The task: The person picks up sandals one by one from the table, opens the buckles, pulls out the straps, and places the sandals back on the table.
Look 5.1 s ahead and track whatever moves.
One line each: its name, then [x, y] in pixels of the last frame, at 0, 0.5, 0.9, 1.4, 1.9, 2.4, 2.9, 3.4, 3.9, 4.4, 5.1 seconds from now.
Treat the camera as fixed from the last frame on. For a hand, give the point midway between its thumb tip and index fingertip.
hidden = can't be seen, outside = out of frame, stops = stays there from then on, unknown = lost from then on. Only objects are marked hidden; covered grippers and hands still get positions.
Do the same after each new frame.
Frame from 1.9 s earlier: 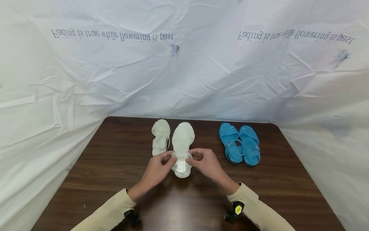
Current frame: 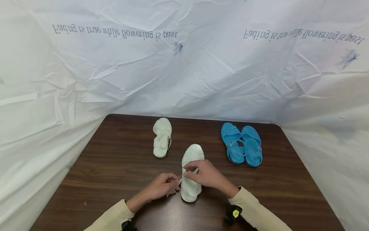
right hand: [184, 173] [180, 180] [182, 181] [182, 181] [182, 179] [182, 178] [180, 180] [181, 181] stops

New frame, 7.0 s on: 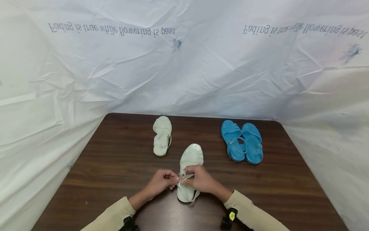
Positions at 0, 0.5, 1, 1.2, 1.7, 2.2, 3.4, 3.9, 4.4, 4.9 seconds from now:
left hand: [180, 182] [179, 185] [180, 184] [180, 184] [180, 183] [181, 182] [183, 181] [186, 180] stops
right hand: [181, 183] [181, 182] [183, 183] [183, 182] [181, 183] [181, 184] [182, 177] [184, 174] [190, 175] [191, 173]

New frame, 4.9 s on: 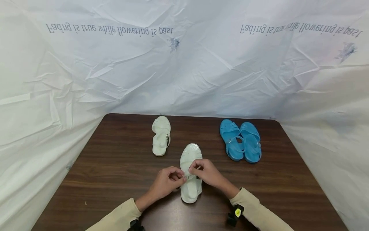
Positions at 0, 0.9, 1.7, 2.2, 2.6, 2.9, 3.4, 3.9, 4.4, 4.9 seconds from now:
left hand: [187, 179] [170, 173] [180, 179] [189, 177] [188, 182] [186, 181] [184, 180] stops
right hand: [190, 172] [186, 173] [187, 176] [188, 175] [187, 175] [186, 178] [185, 180] [188, 180] [192, 179] [195, 173]

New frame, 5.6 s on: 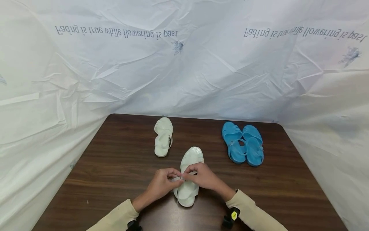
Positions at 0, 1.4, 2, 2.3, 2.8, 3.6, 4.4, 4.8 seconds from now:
left hand: [184, 181] [184, 181] [183, 180] [183, 180] [183, 179] [184, 174] [180, 187] [184, 185]
right hand: [183, 179] [191, 182] [196, 179] [197, 178] [199, 173] [188, 171] [196, 177] [198, 186]

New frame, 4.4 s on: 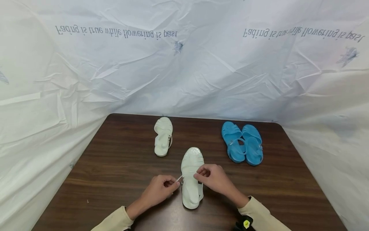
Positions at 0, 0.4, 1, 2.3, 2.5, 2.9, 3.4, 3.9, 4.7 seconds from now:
white strappy sandal: [191, 178] [192, 178] [192, 177] [175, 158] [169, 154] [155, 142] [144, 133] [141, 133] [142, 137]
left hand: [180, 186] [184, 184] [189, 183] [167, 167] [159, 164] [146, 148] [135, 137] stops
right hand: [196, 177] [197, 185] [197, 188] [182, 169] [178, 164] [164, 150] [153, 136] [166, 133] [165, 138]

